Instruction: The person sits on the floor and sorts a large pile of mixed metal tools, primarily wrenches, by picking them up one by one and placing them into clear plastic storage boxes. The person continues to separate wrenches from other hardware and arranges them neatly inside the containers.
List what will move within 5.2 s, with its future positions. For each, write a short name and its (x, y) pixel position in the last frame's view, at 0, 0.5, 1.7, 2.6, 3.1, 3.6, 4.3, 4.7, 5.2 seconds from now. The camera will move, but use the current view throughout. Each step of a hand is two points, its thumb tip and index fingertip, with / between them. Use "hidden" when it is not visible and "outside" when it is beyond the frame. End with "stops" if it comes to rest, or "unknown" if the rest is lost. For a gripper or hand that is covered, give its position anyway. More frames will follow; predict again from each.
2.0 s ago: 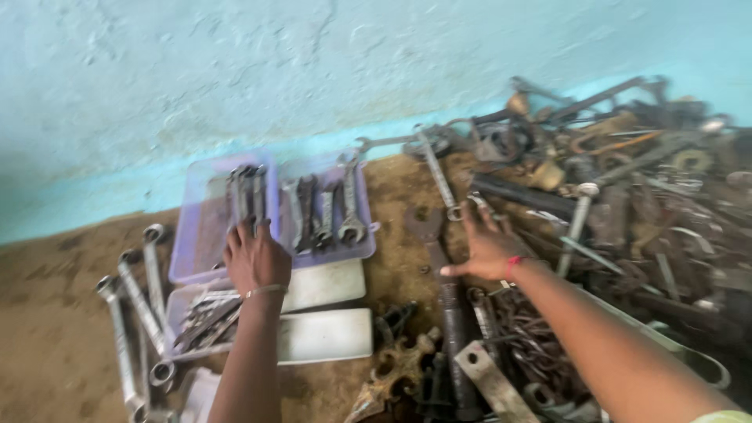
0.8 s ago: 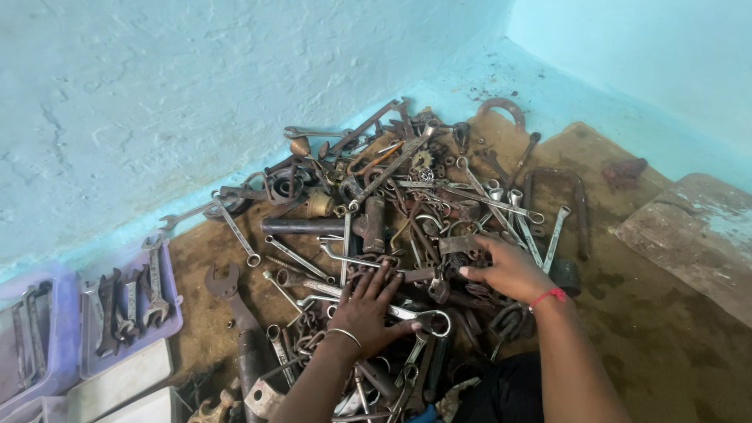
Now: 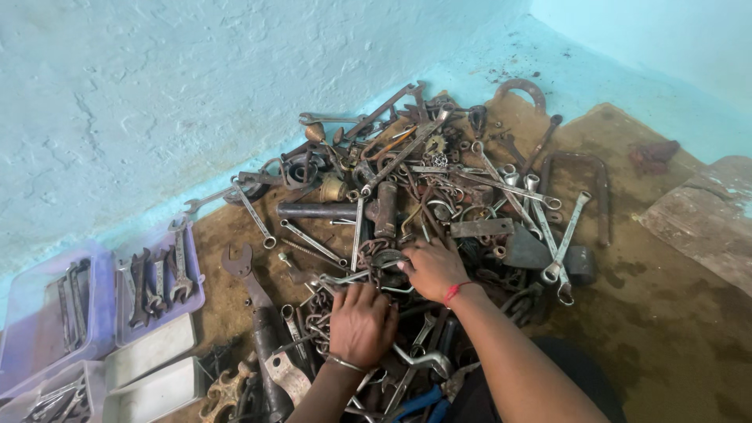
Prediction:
slim silver ring spanner: (353, 276) (408, 256) (148, 321) outside (2, 326) outside hidden hidden hidden
large chrome ring spanner: (359, 307) (332, 312) stops
left hand: (398, 310)/(385, 302) (370, 295)/(356, 270) (180, 340)/(179, 326) (33, 348)/(33, 346) (66, 345)/(63, 335) (147, 287)/(122, 261) (289, 252)/(276, 225) (303, 289)/(297, 263) (255, 251)/(246, 234)
right hand: (404, 268)/(406, 253) (431, 249)/(434, 243) (228, 278)/(239, 257) (190, 313)/(194, 277) (195, 318)/(195, 278) (273, 286)/(279, 242) (396, 258)/(422, 220) (397, 240)/(423, 204) (361, 243)/(378, 206)

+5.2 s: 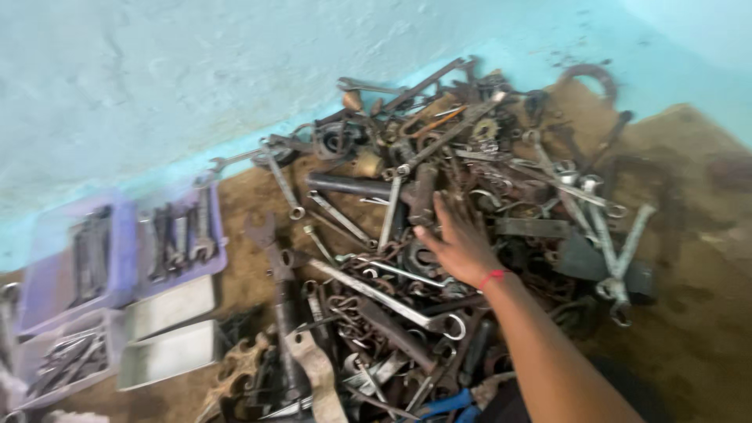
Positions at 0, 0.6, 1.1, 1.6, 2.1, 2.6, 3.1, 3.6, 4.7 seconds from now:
silver ring spanner: (390, 209) (390, 209) (391, 198) (385, 232) (321, 212) (76, 270) (100, 248) (78, 250) hidden
left hand: (313, 226)/(304, 205) (325, 136)/(319, 120) (391, 229)/(384, 224) (383, 255)/(397, 234) (297, 261)/(297, 273) (84, 307)/(92, 310) (105, 278)/(110, 280) (135, 258)/(138, 246) (325, 287)/(307, 246)
right hand: (417, 231)/(438, 192) (435, 220)/(461, 185) (435, 228)/(463, 189) (387, 259)/(384, 236) (337, 208)/(348, 179) (260, 254)/(273, 204) (294, 253)/(313, 212) (283, 249)/(300, 209) (370, 249)/(382, 245)

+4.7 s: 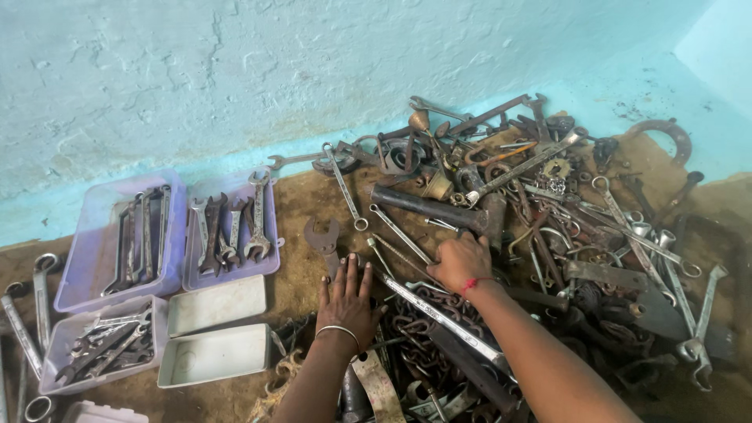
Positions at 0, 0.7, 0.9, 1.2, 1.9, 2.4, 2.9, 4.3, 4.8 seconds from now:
thin chrome ring spanner: (403, 235) (377, 242) (252, 211) (126, 241) (159, 234) hidden hidden hidden hidden
steel double ring spanner: (343, 186) (343, 186) (343, 186) (343, 186) (349, 190) (271, 179) (114, 230) hidden hidden
left hand: (385, 307)/(368, 262) (363, 247)/(363, 256) (263, 226)/(266, 210) (136, 263)/(131, 256) (171, 264)/(165, 267) (227, 229)/(242, 234) (113, 255)/(110, 241) (290, 285)/(293, 259) (389, 328)/(387, 303)
right hand: (430, 271)/(443, 269) (365, 276)/(368, 259) (329, 266)/(342, 244) (342, 268)/(360, 223) (361, 225)/(372, 216) (291, 215)/(287, 209) (235, 265)/(237, 233) (440, 263)/(453, 241) (506, 329)/(506, 319)

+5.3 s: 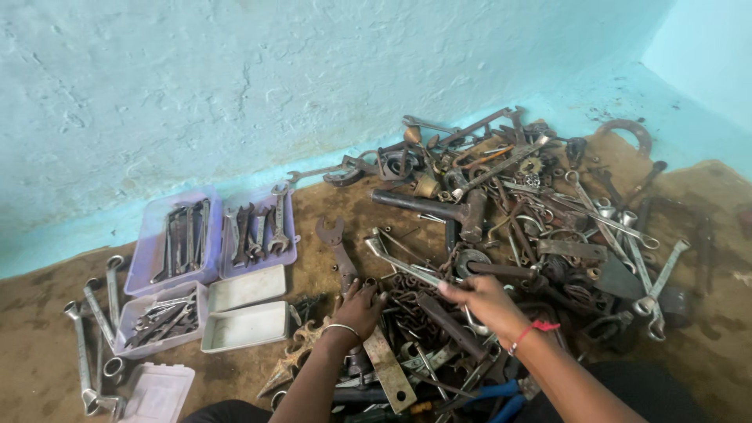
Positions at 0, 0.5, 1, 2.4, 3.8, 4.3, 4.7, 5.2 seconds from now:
large chrome ring spanner: (417, 271) (378, 255) (253, 227) outside stops
flat metal bar with holes: (388, 368) (388, 368) (388, 368) (388, 368) (378, 345) (378, 357) (362, 364) (362, 364)
dark rusty metal bar: (452, 325) (452, 325) (452, 325) (452, 325) (433, 313) hidden hidden hidden
left hand: (384, 298)/(374, 285) (392, 263)/(406, 269) (273, 260)/(269, 258) (284, 295)/(284, 275) (371, 325)/(366, 309) (391, 353)/(391, 340) (358, 302)/(369, 270) (363, 307)/(373, 285)
right hand: (445, 288)/(452, 302) (403, 289)/(407, 289) (383, 281)/(398, 244) (403, 302)/(403, 280) (427, 336)/(418, 293) (427, 340)/(391, 319) (430, 342)/(414, 352) (424, 334)/(410, 341)

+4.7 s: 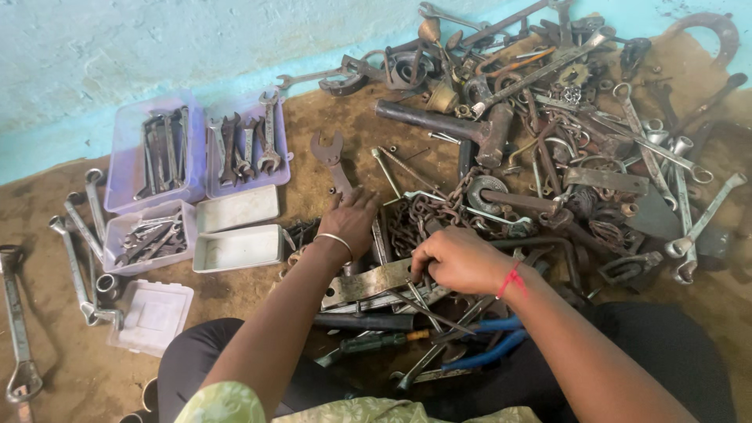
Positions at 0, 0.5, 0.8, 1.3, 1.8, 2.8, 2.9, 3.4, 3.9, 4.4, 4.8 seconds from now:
flat metal bar with holes: (370, 283) (370, 283) (370, 283) (370, 283) (370, 283) (370, 283) (370, 283) (370, 283) (370, 283) (380, 314) (371, 307)
worn steel ring spanner: (380, 243) (380, 243) (382, 247) (365, 244) (376, 260) (227, 169) (184, 163) (156, 154) hidden hidden hidden
long silver ring spanner: hidden hidden hidden hidden hidden hidden hidden hidden hidden (406, 309) (386, 315)
left hand: (364, 224)/(376, 191) (368, 229)/(381, 207) (381, 225)/(373, 214) (360, 215)/(356, 205) (385, 210)/(384, 206) (250, 190)/(244, 175) (206, 178)/(195, 163) (165, 175)/(155, 163) (209, 190)/(197, 170) (371, 264)/(372, 254) (358, 274)/(360, 266)
right hand: (438, 270)/(420, 279) (432, 261)/(416, 268) (434, 257)/(416, 264) (430, 257)/(412, 262) (372, 276)/(380, 280) (293, 195)/(312, 164) (286, 198)/(307, 152) (370, 182)/(387, 143) (376, 187)/(393, 154) (416, 264)/(414, 221) (389, 336)/(407, 309)

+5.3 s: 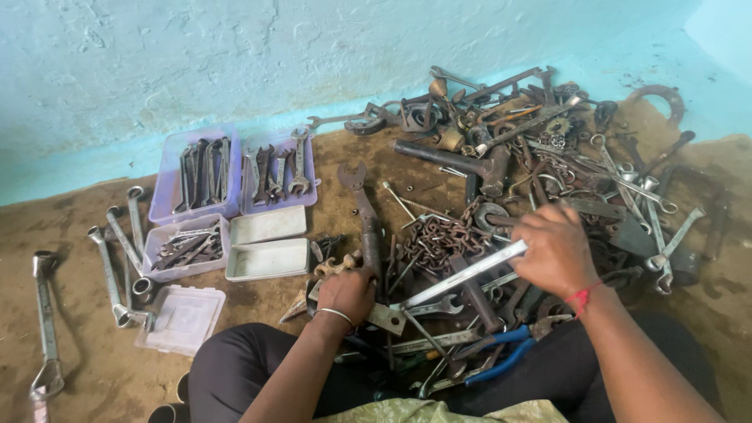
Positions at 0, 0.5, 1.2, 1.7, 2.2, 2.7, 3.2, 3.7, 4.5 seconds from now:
long silver ring spanner: (464, 275) (491, 227) (224, 173) (191, 181) (109, 206) (115, 263) stops
long grey ring spanner: (429, 343) (429, 343) (429, 343) (429, 343) (429, 343) (429, 343) (429, 343) (421, 320) (462, 243)
left hand: (372, 286)/(373, 278) (429, 260)/(418, 227) (233, 216)/(226, 208) (218, 219)/(194, 205) (140, 254)/(122, 244) (141, 287)/(116, 292) (352, 261)/(359, 247) (388, 331)/(395, 290) (413, 271)/(408, 223)
right hand: (516, 255)/(517, 246) (539, 218)/(553, 209) (401, 216)/(424, 171) (398, 220)/(420, 195) (400, 220)/(421, 195) (409, 237)/(421, 207) (432, 321)/(425, 293) (459, 323)/(462, 318) (502, 239)/(507, 236)

